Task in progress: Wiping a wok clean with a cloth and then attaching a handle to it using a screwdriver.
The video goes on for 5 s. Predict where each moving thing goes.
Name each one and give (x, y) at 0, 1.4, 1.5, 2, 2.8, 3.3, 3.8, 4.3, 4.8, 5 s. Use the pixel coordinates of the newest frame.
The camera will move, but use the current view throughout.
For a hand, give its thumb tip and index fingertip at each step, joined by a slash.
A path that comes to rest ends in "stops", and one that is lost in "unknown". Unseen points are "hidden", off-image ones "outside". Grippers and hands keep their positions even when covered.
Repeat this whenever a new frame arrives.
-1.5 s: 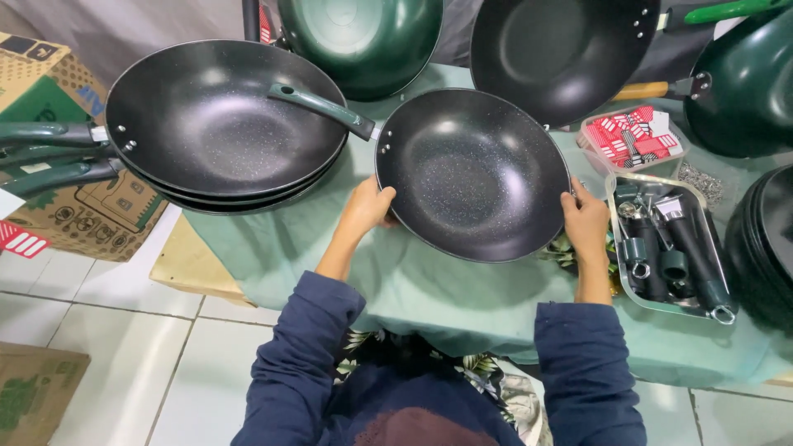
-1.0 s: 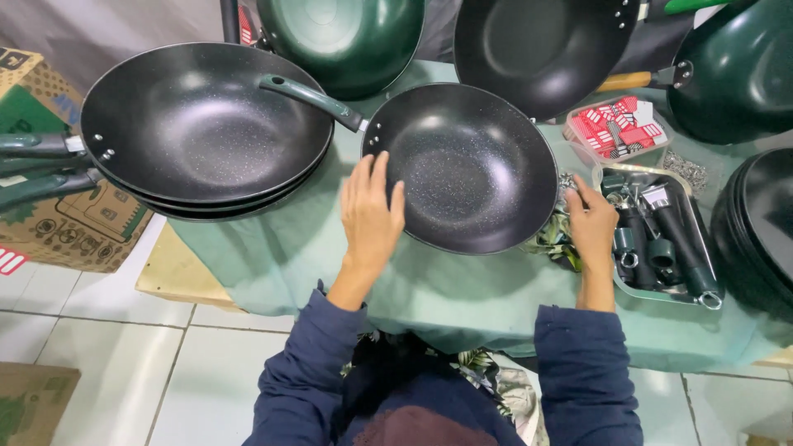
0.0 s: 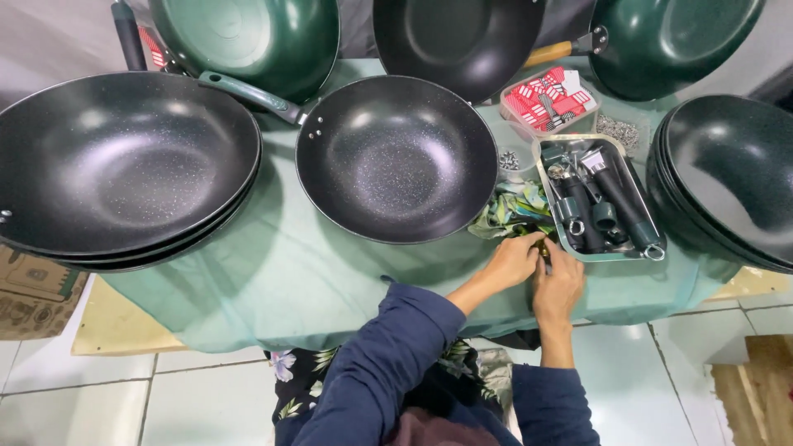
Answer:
black speckled wok with green handle: (396, 160) (396, 160) (396, 160) (402, 159) (396, 141) (397, 114) (408, 110) (409, 110) (422, 110) (421, 111)
yellow-handled screwdriver: (541, 245) (412, 175) (409, 180) (414, 189) (434, 170) (415, 133) (408, 162) (412, 160) (404, 148) (390, 147)
left hand: (534, 249)/(542, 234) (278, 182)/(266, 159) (288, 173)/(270, 155) (315, 145)/(309, 136) (308, 178)/(290, 163) (317, 170)/(303, 157) (333, 172)/(296, 126) (325, 160)/(310, 150) (329, 167)/(298, 133) (331, 167)/(299, 137)
right hand: (537, 255)/(546, 240) (463, 206)/(458, 186) (461, 206)/(457, 188) (466, 208)/(461, 191) (485, 179)/(476, 168) (460, 135)/(451, 126) (444, 141)/(434, 139) (446, 139)/(437, 137) (449, 138)/(442, 133) (441, 140)/(433, 135)

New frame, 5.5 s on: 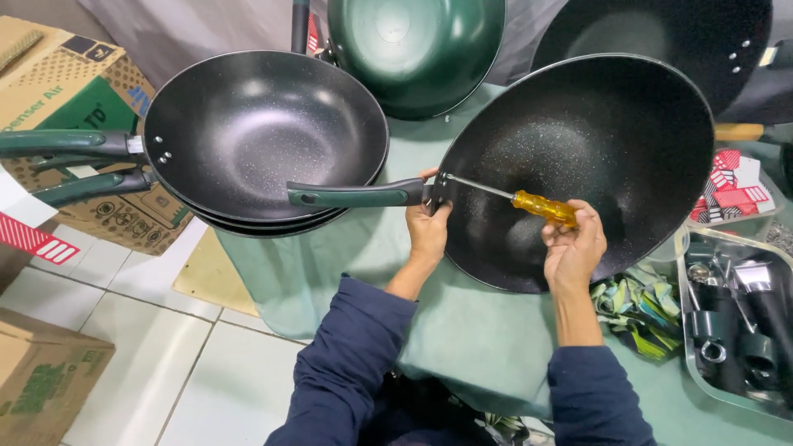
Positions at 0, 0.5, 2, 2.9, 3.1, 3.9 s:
right hand: (582, 212)/(575, 202) (586, 220)/(607, 186) (586, 212)/(594, 191) (579, 208)/(591, 182) stops

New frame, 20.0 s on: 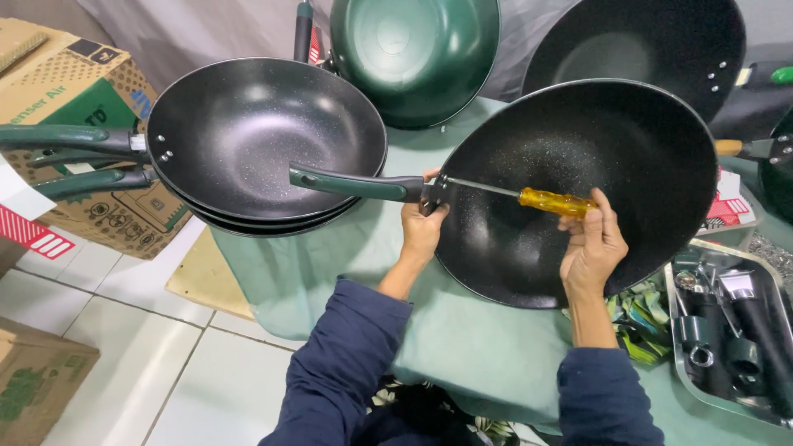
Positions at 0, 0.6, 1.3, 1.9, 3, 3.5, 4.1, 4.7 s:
left hand: (449, 208)/(437, 172) (449, 205)/(435, 170) (449, 205)/(433, 169) (448, 205)/(436, 170) (446, 209)/(439, 175) (451, 202)/(439, 181) (450, 203)/(443, 191) (448, 202)/(442, 191)
right hand: (594, 211)/(602, 190) (591, 211)/(600, 190) (589, 210)/(594, 194) (591, 214)/(590, 194) (583, 216)/(592, 195) (587, 216)/(587, 201) (586, 216)/(586, 201) (581, 216)/(591, 194)

